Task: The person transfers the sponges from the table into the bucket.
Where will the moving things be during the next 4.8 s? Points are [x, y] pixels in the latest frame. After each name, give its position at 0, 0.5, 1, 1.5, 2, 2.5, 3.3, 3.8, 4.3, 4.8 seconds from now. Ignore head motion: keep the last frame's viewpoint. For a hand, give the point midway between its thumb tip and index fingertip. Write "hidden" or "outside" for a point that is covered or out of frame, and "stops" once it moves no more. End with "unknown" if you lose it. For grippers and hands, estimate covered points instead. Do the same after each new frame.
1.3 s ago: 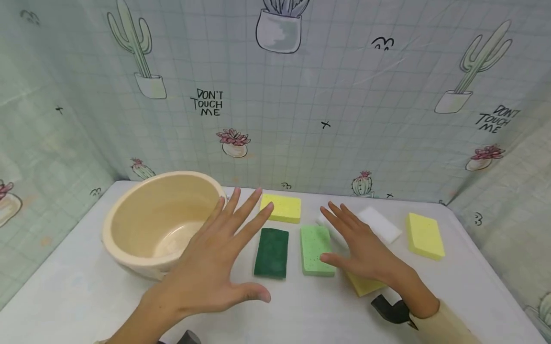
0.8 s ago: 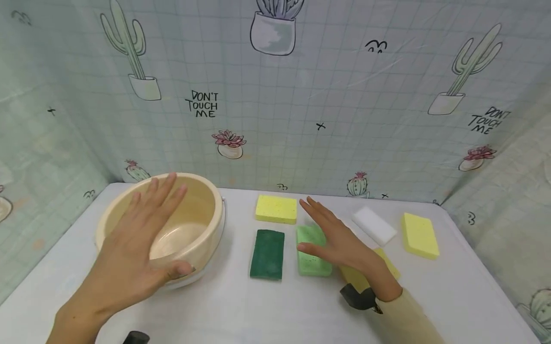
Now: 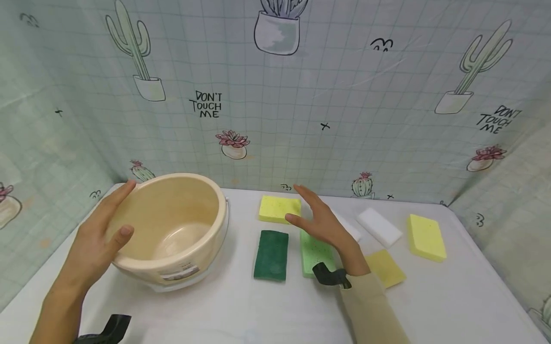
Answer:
cream plastic bucket: [168, 230] [169, 230] [182, 229] [183, 229] [182, 230] [182, 231] stops
bright yellow sponge: [280, 209] [280, 209] [280, 209] [279, 209] [280, 210] [280, 204] [269, 183] [217, 183] [186, 201] [183, 204]
right hand: [289, 202] [290, 205] [290, 212] [290, 214] [292, 214] [292, 208] [285, 191] [237, 188] [204, 201] [200, 204]

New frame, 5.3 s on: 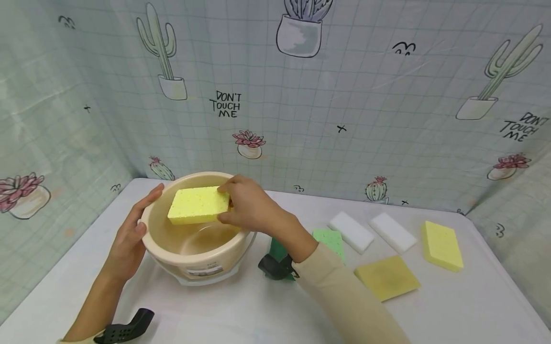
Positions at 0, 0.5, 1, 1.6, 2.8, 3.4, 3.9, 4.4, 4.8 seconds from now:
bright yellow sponge: [199, 205] [197, 210] [203, 222] [212, 234] stops
light green sponge: [330, 243] [330, 243] [330, 243] [330, 243] [330, 243] [330, 243] [330, 255] [331, 261] [332, 264]
right hand: [217, 204] [214, 207] [213, 211] [233, 193] [326, 232] [337, 239] [331, 246] [331, 253] [334, 255]

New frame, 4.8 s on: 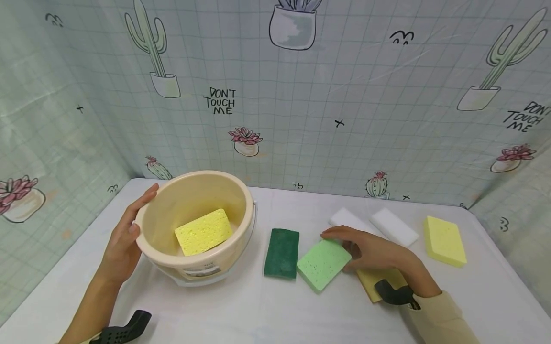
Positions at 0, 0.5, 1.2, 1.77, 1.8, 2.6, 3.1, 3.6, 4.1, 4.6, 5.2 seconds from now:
light green sponge: [324, 264] [326, 264] [326, 256] [311, 232] [308, 230] [242, 202] [199, 217] [195, 221] [194, 227] [205, 234] [200, 242]
right hand: [333, 253] [336, 257] [339, 249] [329, 224] [327, 222] [261, 196] [218, 208] [210, 213] [208, 219] [207, 224] [206, 214]

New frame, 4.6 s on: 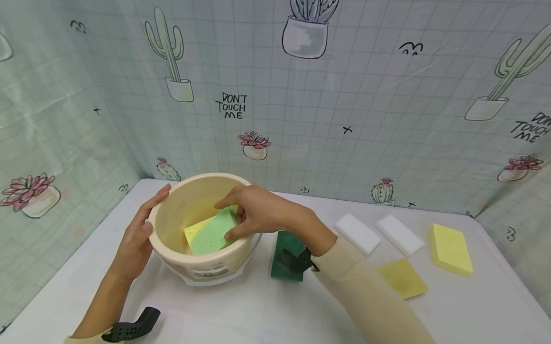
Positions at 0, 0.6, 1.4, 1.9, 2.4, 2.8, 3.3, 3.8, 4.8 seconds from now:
dark green scouring sponge: [287, 256] [287, 256] [287, 256] [287, 256] [287, 256] [291, 262] [290, 270] [289, 275] [288, 278]
right hand: [218, 225] [216, 215] [273, 206] [301, 221] [300, 240] [301, 246] [301, 252] [300, 262] [300, 267]

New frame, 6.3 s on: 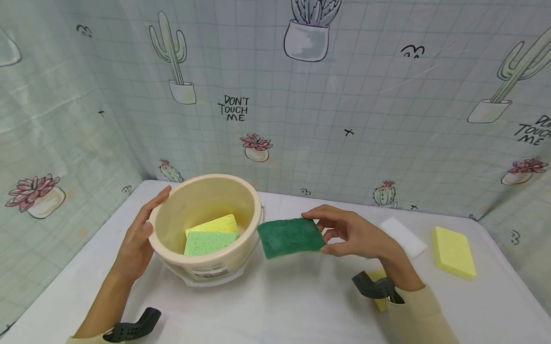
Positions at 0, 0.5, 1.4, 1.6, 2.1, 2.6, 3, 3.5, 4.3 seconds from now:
dark green scouring sponge: [291, 238] [293, 229] [235, 214] [223, 215] [208, 223] [206, 222] [204, 226] [219, 237] [219, 238]
right hand: [313, 236] [314, 230] [259, 212] [248, 212] [231, 217] [228, 218] [224, 221] [223, 226] [219, 227]

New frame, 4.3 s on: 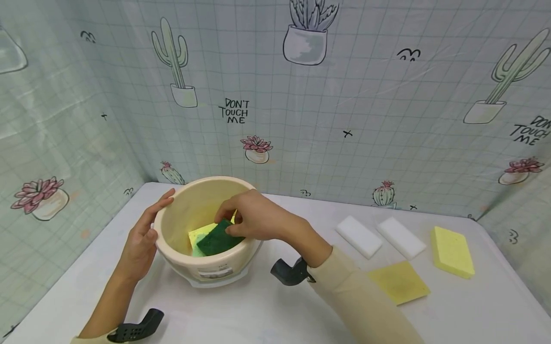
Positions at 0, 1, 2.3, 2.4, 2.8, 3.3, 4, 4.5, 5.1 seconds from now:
mustard yellow sponge: [399, 282] [399, 282] [399, 282] [399, 282] [390, 282] [389, 280] stops
right hand: [221, 228] [252, 201] [364, 246] [373, 250] [400, 270] [407, 280] stops

